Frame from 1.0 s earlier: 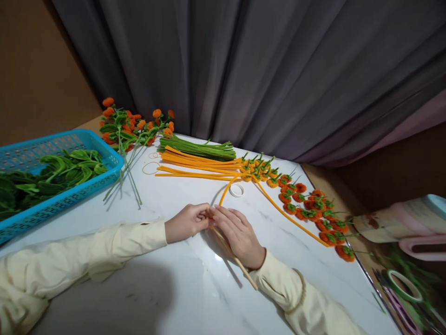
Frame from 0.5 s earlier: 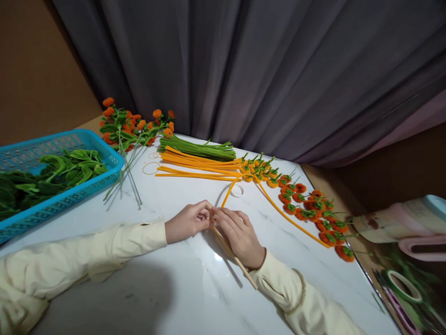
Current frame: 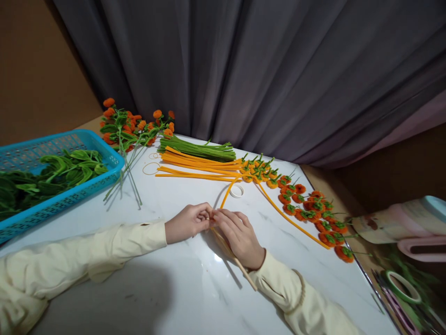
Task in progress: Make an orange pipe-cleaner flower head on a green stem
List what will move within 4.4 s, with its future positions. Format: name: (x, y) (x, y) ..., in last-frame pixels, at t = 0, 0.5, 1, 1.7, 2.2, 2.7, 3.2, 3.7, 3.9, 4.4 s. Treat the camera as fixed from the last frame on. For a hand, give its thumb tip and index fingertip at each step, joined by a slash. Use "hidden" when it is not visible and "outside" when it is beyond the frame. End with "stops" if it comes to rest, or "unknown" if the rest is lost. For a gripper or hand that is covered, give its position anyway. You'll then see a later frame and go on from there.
long orange pipe cleaner: (261, 188) (261, 188) (261, 188) (262, 188) (261, 188) (261, 188) (261, 188) (262, 188) (263, 188) (268, 195)
left hand: (216, 223)/(212, 221) (216, 224)/(211, 223) (215, 224)/(212, 224) (215, 224)/(212, 224) (215, 224)/(212, 224) (214, 225)/(212, 224) (215, 224)/(212, 225) (214, 225)/(212, 224) (215, 225)/(212, 225) (214, 232)/(212, 231)
right hand: (219, 229)/(213, 219) (218, 231)/(213, 221) (219, 230)/(214, 221) (218, 231)/(212, 222) (217, 231)/(212, 223) (217, 231)/(213, 223) (218, 230)/(213, 223) (217, 231)/(213, 223) (218, 231)/(213, 223) (227, 244)/(212, 235)

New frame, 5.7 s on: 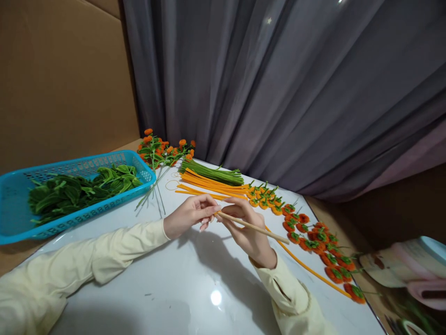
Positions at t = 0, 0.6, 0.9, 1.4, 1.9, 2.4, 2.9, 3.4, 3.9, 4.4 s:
wooden stick: (251, 226) (235, 191) (218, 171) (241, 226) (244, 233) (242, 229) stops
long orange pipe cleaner: (279, 242) (230, 219) (261, 261) (237, 290) (234, 286) (246, 291) (247, 291) (244, 291) (251, 292) (252, 293)
left hand: (221, 207)/(217, 211) (211, 188)/(204, 191) (200, 177)/(196, 179) (222, 215)/(215, 219) (224, 221)/(219, 228) (221, 234)/(223, 234) (217, 237)/(230, 233) (219, 235)/(226, 233) (219, 237)/(225, 237) (219, 238)/(225, 238)
right hand: (220, 218)/(225, 203) (226, 221)/(225, 216) (237, 231)/(236, 235) (230, 242)/(226, 237) (230, 224)/(227, 232) (235, 223)/(232, 236) (234, 225)/(231, 237) (231, 228)/(227, 231) (228, 235)/(229, 230) (228, 235)/(230, 230)

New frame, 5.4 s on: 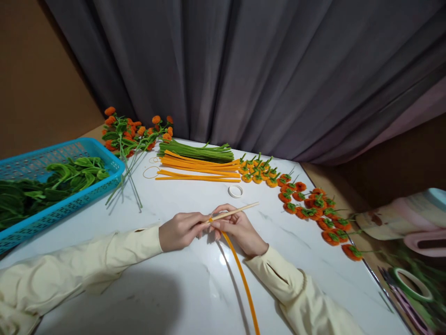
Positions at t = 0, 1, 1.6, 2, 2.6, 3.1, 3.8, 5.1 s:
left hand: (206, 225)/(213, 224) (211, 217)/(208, 222) (212, 216)/(207, 221) (213, 216)/(208, 222) (212, 217)/(207, 224) (210, 220)/(212, 220) (209, 218)/(217, 212) (207, 218)/(216, 219)

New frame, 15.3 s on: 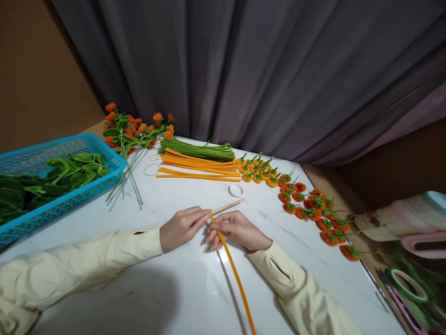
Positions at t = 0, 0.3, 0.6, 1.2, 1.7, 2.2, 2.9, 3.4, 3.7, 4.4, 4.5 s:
wooden stick: (225, 207) (226, 209) (226, 210) (225, 211) (220, 220) (221, 224) (219, 227) (238, 255) (240, 260) (240, 252) (240, 251)
long orange pipe cleaner: (238, 279) (239, 279) (235, 279) (278, 298) (287, 308) (291, 309) (294, 312) (213, 238) (212, 239) (242, 248) (242, 248)
left hand: (207, 217)/(215, 214) (207, 221)/(217, 217) (206, 221)/(217, 216) (208, 224)/(220, 217) (208, 227)/(219, 224) (208, 228)/(221, 225) (211, 227)/(212, 231) (209, 239)/(214, 242) (208, 240)/(214, 243) (205, 237)/(223, 229) (205, 238)/(224, 231)
right hand: (212, 225)/(211, 235) (214, 228)/(213, 239) (211, 231)/(211, 238) (221, 231)/(222, 241) (234, 221)/(221, 226) (220, 220)/(220, 231) (222, 226)/(217, 228) (215, 235)/(215, 242) (213, 237)/(215, 245) (214, 234)/(208, 249) (212, 234)/(209, 252)

